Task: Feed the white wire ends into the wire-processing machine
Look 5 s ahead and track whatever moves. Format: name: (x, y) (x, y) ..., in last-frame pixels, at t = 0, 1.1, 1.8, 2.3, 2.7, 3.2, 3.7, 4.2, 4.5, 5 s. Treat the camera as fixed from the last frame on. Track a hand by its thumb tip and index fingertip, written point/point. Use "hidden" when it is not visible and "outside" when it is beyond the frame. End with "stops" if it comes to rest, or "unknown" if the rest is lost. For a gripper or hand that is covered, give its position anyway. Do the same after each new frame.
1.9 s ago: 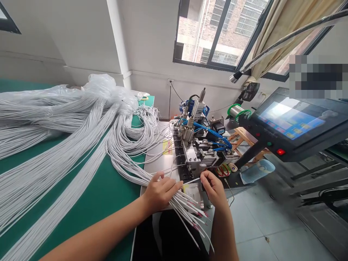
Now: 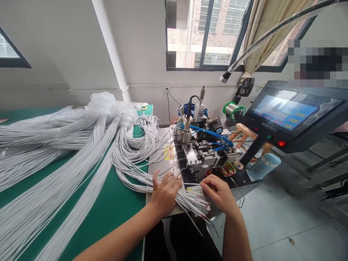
left hand: (178, 185)/(183, 179) (176, 186)/(185, 181) (175, 186)/(184, 182) (174, 188)/(183, 182) (175, 188)/(182, 182) (178, 186)/(184, 184) (179, 187)/(184, 187) (178, 187)/(185, 182) stops
right hand: (202, 183)/(202, 189) (199, 176)/(201, 182) (198, 176)/(202, 182) (198, 176)/(201, 183) (207, 183)/(207, 188) (203, 182)/(202, 186) (199, 178)/(196, 181) (200, 177)/(200, 181) (199, 176)/(201, 182) (198, 176)/(202, 183)

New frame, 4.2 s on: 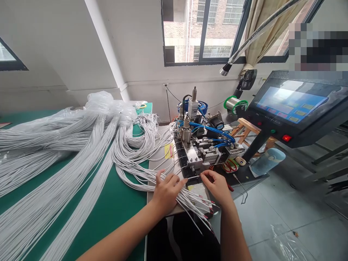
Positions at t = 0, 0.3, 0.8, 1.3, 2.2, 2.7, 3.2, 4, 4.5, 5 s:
left hand: (179, 186)/(186, 180) (177, 187)/(186, 179) (178, 188)/(186, 180) (176, 188)/(184, 179) (180, 182)/(185, 177) (179, 184)/(183, 185) stops

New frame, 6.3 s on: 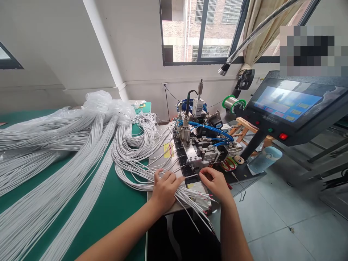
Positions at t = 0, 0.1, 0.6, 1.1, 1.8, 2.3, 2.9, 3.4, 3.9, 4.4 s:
left hand: (173, 183)/(184, 179) (173, 183)/(184, 179) (175, 183)/(184, 179) (179, 182)/(185, 178) (178, 179)/(183, 176) (177, 181)/(181, 185) (176, 182)/(186, 177) stops
right hand: (200, 174)/(200, 176) (200, 173)/(201, 177) (198, 172)/(202, 179) (209, 186)/(208, 190) (200, 173)/(199, 174) (201, 172)/(197, 172) (201, 173)/(201, 175) (199, 172)/(203, 178) (199, 172)/(204, 178) (214, 200)/(217, 207)

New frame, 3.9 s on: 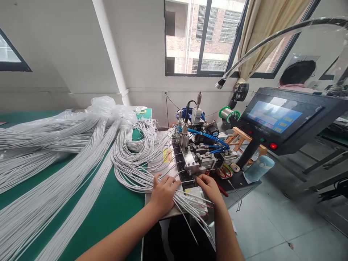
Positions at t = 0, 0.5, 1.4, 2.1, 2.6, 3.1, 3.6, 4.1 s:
white wire: hidden (195, 201) (190, 184) (192, 182) (189, 181) (189, 181) hidden hidden
left hand: (173, 189)/(181, 183) (173, 187)/(182, 182) (178, 189)/(181, 190) (176, 188)/(184, 184) (175, 191)/(183, 182) (173, 191)/(181, 183) (176, 187)/(181, 181) (180, 191)/(186, 187)
right hand: (197, 177)/(201, 184) (210, 205)/(213, 213) (201, 178)/(197, 178) (199, 181)/(198, 181) (196, 178)/(199, 184) (196, 178)/(200, 185) (200, 189)/(201, 195) (195, 186)/(194, 189)

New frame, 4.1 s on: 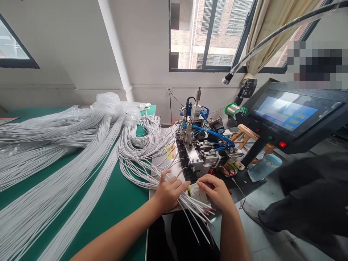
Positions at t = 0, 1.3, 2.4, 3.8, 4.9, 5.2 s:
white wire: (193, 185) (194, 178) hidden hidden hidden hidden
white wire: hidden hidden hidden (198, 184) (192, 177) (192, 178)
left hand: (183, 187)/(190, 183) (177, 185)/(189, 178) (177, 184)/(185, 180) (185, 192)/(192, 187) (177, 186)/(186, 178) (177, 186)/(186, 179)
right hand: (198, 183)/(197, 186) (201, 175)/(204, 182) (213, 190)/(214, 197) (204, 177)/(204, 183) (200, 175)/(202, 181) (200, 175)/(203, 182)

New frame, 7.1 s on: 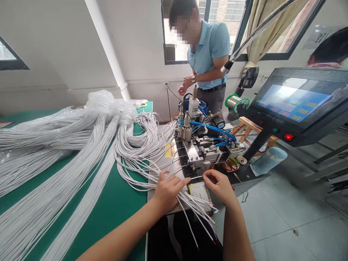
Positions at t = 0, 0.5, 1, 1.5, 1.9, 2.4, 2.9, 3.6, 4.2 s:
white wire: hidden hidden hidden (195, 200) (198, 188) (196, 184) (195, 183) (193, 176) (192, 176)
left hand: (176, 186)/(189, 180) (176, 187)/(188, 178) (178, 186)/(186, 180) (180, 182)/(185, 178) (185, 192)/(191, 188) (184, 187)/(185, 187) (181, 187)/(188, 187) (177, 185)/(187, 178) (176, 186)/(185, 180)
right hand: (204, 176)/(204, 179) (200, 173)/(204, 179) (209, 177)/(211, 184) (207, 207)/(209, 210) (208, 184)/(208, 190) (206, 181)/(207, 185) (202, 175)/(203, 183) stops

